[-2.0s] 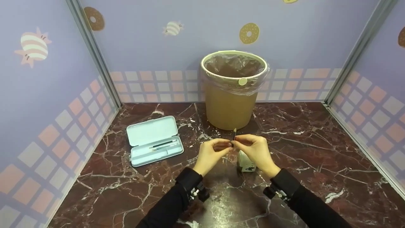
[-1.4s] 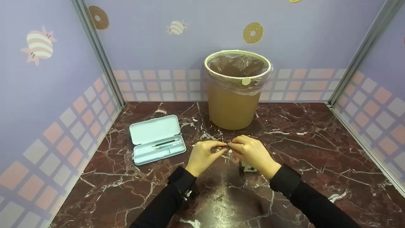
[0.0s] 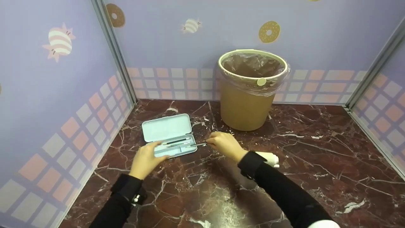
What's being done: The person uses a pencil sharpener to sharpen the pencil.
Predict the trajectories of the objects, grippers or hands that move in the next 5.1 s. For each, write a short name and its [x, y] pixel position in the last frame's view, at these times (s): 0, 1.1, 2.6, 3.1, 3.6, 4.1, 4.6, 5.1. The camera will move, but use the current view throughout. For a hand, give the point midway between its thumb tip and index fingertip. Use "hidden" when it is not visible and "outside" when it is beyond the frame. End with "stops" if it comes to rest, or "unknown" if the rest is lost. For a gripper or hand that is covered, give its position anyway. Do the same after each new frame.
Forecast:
dark pencil: [198, 144] [177, 142] hidden [177, 142] [179, 142] [182, 143] stops
left hand: [164, 146] [153, 150] [153, 151] [154, 150] [154, 151] [184, 146] [226, 155] [240, 159]
right hand: [206, 141] [186, 138] unknown

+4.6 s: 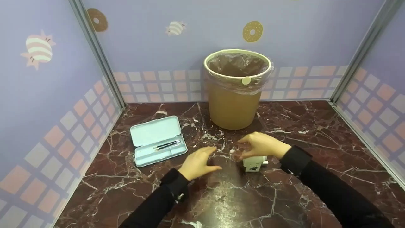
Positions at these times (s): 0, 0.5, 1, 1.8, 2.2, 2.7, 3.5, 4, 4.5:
cream hand-crank pencil sharpener: [252, 162] [251, 160] [249, 157] [243, 150] [241, 152] [241, 158] [239, 149] [239, 146] [235, 153]
left hand: [216, 155] [229, 158] [236, 157] [238, 151] [236, 153] [237, 161] [237, 151] [234, 145] [234, 151]
right hand: [236, 148] [246, 156] [246, 153] [238, 147] [240, 147] [240, 154] [238, 146] [236, 145] [238, 153]

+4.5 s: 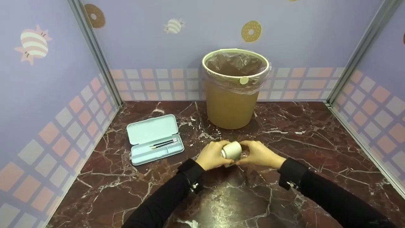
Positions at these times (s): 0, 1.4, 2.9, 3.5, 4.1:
cream hand-crank pencil sharpener: [232, 153] [228, 162] stops
clear plastic shavings drawer: hidden [238, 167] [251, 169] [261, 138] [269, 78]
left hand: [230, 151] [226, 161] stops
right hand: [235, 153] [230, 164] [253, 165] [264, 135] [272, 78]

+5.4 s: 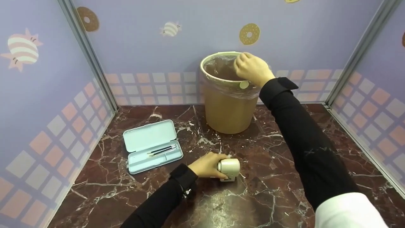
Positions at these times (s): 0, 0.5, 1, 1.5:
clear plastic shavings drawer: [235, 68] [235, 70] [237, 70] [252, 63]
right hand: [238, 60] [236, 66] [238, 65] [256, 57]

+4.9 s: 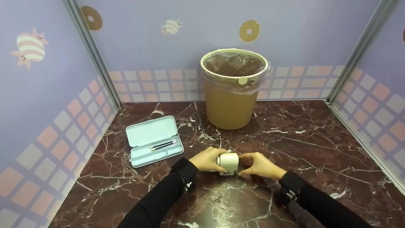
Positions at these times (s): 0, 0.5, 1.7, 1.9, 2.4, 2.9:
cream hand-crank pencil sharpener: [228, 163] [228, 163] [228, 163] [230, 162] [262, 139] [293, 133]
left hand: [226, 161] [226, 161] [226, 162] [226, 159] [208, 135] [199, 127]
right hand: [236, 164] [233, 164] [229, 165] [231, 163] [263, 143] [290, 138]

